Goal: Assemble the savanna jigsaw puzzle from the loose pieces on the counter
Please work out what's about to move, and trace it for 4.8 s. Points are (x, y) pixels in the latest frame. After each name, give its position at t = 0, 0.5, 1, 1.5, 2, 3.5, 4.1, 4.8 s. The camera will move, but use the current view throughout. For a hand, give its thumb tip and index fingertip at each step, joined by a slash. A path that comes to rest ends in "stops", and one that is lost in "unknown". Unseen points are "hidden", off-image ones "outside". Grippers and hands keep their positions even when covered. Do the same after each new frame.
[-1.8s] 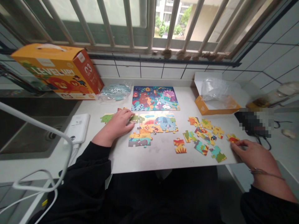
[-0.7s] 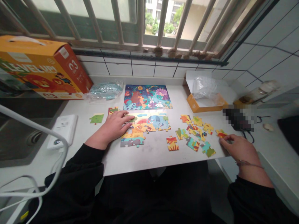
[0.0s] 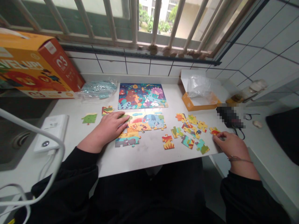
left hand: (127, 123)/(130, 118) (127, 123)/(129, 118) (126, 123)/(129, 118) (127, 124)/(128, 118) (126, 124)/(128, 118) (122, 120)/(123, 121) (106, 118)/(93, 114) (96, 117)/(93, 116)
right hand: (215, 137)/(217, 138) (213, 136)/(218, 138) (214, 134)/(223, 138) (213, 138)/(219, 141) (205, 133)/(206, 133) (207, 131)/(209, 131) (206, 132)/(209, 134) (204, 137)/(204, 137)

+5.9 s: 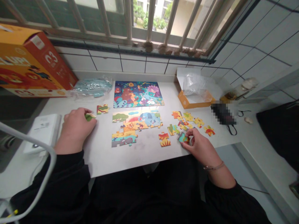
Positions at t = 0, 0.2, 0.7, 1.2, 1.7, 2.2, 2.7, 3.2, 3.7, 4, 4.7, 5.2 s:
teal corner puzzle piece with water and leaves: (184, 138) (177, 140) (122, 151) (122, 156) (118, 158) (116, 161) (114, 163) (117, 164) (118, 155) stops
left hand: (92, 118)/(89, 113) (92, 118)/(89, 113) (94, 119)/(92, 114) (96, 120)/(94, 116) (95, 119)/(93, 116) (99, 116)/(98, 114) (112, 124)/(111, 125) (116, 129)/(113, 129) (118, 133)/(113, 131) (118, 133)/(112, 132) stops
right hand: (184, 142)/(187, 137) (178, 144)/(181, 139) (120, 156)/(123, 151) (129, 161)/(126, 159) (125, 163)/(123, 160) (123, 165)/(120, 160) (116, 179)/(116, 171) (121, 175)/(116, 173) (118, 164)/(118, 164) (116, 163)/(118, 162) (116, 164)/(116, 160) (183, 138)/(183, 134)

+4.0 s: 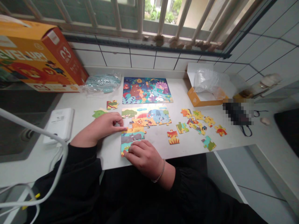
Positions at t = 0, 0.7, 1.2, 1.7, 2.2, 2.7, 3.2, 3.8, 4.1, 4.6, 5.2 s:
teal puzzle piece with dark green bush: (209, 143) (209, 143) (209, 142) (209, 141) (194, 142) (139, 148) (139, 147) (135, 149) (137, 148) (139, 147) (139, 147)
green and yellow crocodile puzzle piece: (182, 128) (182, 128) (182, 128) (182, 128) (182, 128) (182, 128) (182, 128) (182, 128) (182, 128) (181, 127) (155, 143)
right hand: (125, 157)/(127, 156) (126, 157)/(125, 154) (193, 136)/(193, 132) (209, 145)/(212, 137) (196, 143)/(200, 148) (142, 148)/(140, 141) (140, 146)/(140, 141) (138, 148)/(137, 145) (128, 158)/(128, 155) (179, 129)/(184, 127) (158, 149)/(152, 144)

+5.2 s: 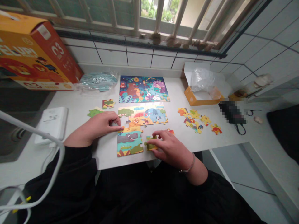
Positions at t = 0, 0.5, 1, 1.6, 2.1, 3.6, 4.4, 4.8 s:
green and yellow crocodile puzzle piece: (152, 142) (147, 144) (145, 144) (148, 144) stops
yellow corner puzzle piece with red spiky plant: (171, 133) (171, 133) (171, 133) (170, 137) (169, 139) (176, 139) (179, 139) (179, 139)
right hand: (155, 149)/(148, 143) (151, 150)/(143, 146) (150, 151)/(141, 146) (164, 144)/(158, 133) (173, 144)/(167, 136) (182, 147)/(172, 135) (213, 134)/(217, 127) (212, 134)/(219, 125)

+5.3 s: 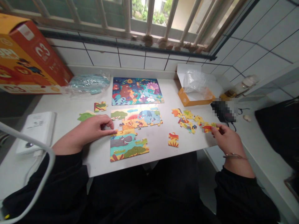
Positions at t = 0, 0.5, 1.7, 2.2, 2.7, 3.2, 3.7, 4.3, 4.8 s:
yellow puzzle piece with red-orange lion patch: (208, 128) (166, 131) (208, 133) stops
yellow puzzle piece with dark bird: (192, 128) (192, 128) (192, 128) (192, 128) (192, 128) (192, 128) (192, 129) (178, 128) (141, 135)
yellow puzzle piece with orange and green animal details: (184, 123) (184, 123) (184, 123) (184, 123) (180, 121) (176, 121) stops
left hand: (116, 132)/(111, 130) (116, 132)/(110, 130) (96, 116)/(85, 112) (96, 115)/(85, 112) (96, 115)/(85, 112) (96, 115)/(85, 112) stops
right hand: (211, 128)/(211, 128) (168, 129)/(169, 124) (213, 130)/(213, 131) (196, 124)/(196, 124) (177, 123)/(185, 124) (200, 121)/(197, 121) (192, 133)/(192, 124) (182, 133)/(179, 126) (146, 139)/(138, 137)

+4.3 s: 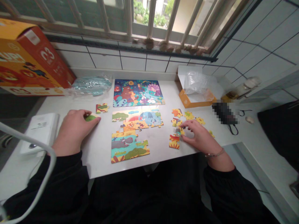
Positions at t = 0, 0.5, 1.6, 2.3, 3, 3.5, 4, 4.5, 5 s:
yellow puzzle piece with dark bird: (179, 130) (141, 137) (140, 133) stops
yellow puzzle piece with orange and green animal details: (177, 123) (177, 123) (176, 123) (173, 123) (161, 132) (179, 129) stops
left hand: (98, 118)/(89, 114) (98, 118)/(89, 114) (99, 119)/(90, 113) (99, 119)/(91, 113) (102, 120)/(96, 113) stops
right hand: (183, 135)/(180, 127) (147, 140)/(138, 139) (179, 127)/(177, 121) (177, 124)/(177, 126) (165, 132)/(163, 126) (184, 119)/(182, 115) (178, 115)/(176, 113) (175, 115)/(179, 113) (182, 133)/(182, 130)

